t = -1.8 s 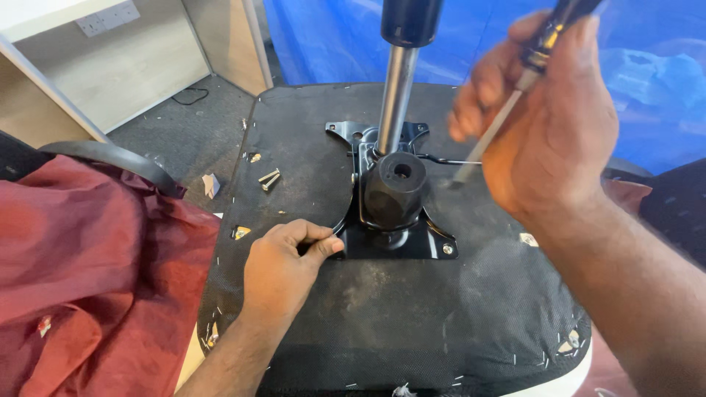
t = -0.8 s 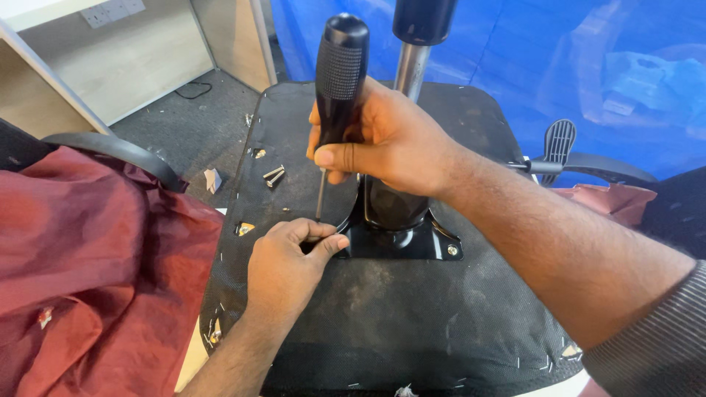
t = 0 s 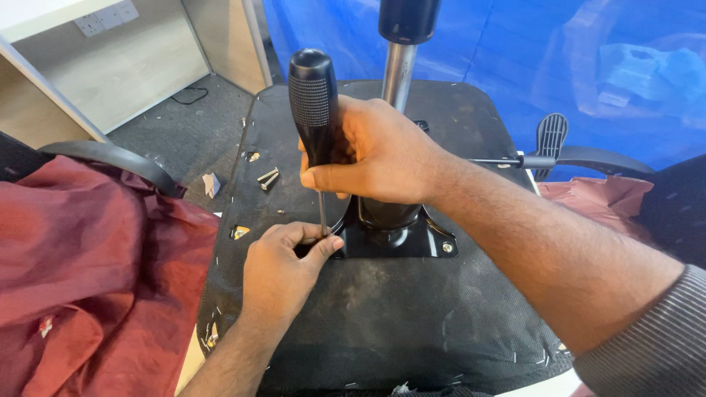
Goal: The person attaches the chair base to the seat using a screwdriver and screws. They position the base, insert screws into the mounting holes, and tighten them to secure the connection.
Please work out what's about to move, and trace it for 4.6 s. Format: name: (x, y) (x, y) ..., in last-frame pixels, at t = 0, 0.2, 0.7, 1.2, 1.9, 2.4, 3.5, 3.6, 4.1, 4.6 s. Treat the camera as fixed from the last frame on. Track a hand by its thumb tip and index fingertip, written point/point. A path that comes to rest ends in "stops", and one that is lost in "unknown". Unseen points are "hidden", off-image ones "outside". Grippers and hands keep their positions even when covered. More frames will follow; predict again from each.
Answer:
left hand: (339, 241)/(326, 236) (339, 242)/(325, 237) (340, 244)/(328, 236) (342, 245)/(329, 237) (344, 244)/(329, 236) (331, 243)/(330, 230) (330, 246)/(326, 233) (331, 245)/(328, 234) (332, 243)/(329, 229) (321, 243)/(337, 221)
right hand: (304, 179)/(310, 149) (303, 182)/(310, 151) (303, 176)/(310, 147) (304, 175)/(311, 152) (304, 186)/(303, 145) (321, 174)/(286, 69) (325, 141)/(329, 46) (328, 138)/(332, 45) (318, 156)/(320, 57) (305, 159)/(301, 53)

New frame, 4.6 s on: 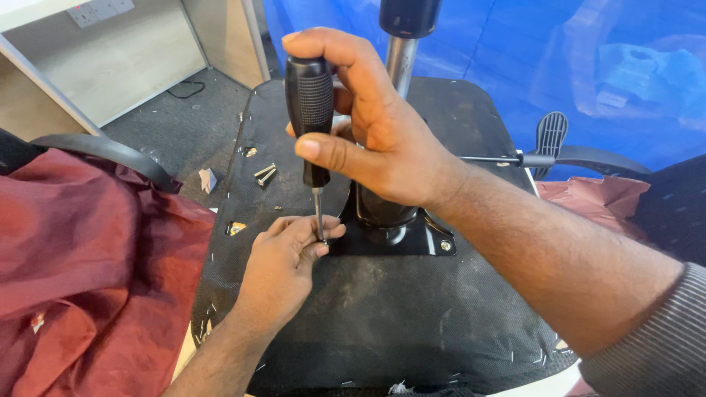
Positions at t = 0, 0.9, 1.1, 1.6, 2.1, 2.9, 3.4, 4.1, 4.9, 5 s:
black-handled screwdriver: (314, 147) (309, 142) (307, 142) (296, 152) (301, 161) (314, 155) (314, 147) stops
left hand: (320, 242)/(336, 221) (330, 244)/(306, 212) (330, 240)/(303, 206) (321, 237)/(313, 207) (331, 232)/(327, 232) (336, 235)/(318, 223) (336, 233)/(324, 219) (326, 229)/(325, 221) (331, 225)/(324, 221) (331, 223)/(326, 218)
right hand: (304, 158)/(302, 49) (299, 159)/(303, 44) (314, 161)/(308, 54) (305, 173)/(303, 81) (306, 174)/(283, 78) (304, 192)/(305, 82) (306, 171)/(310, 54) (310, 171)/(314, 54) (313, 155)/(310, 50) (313, 154)/(309, 46)

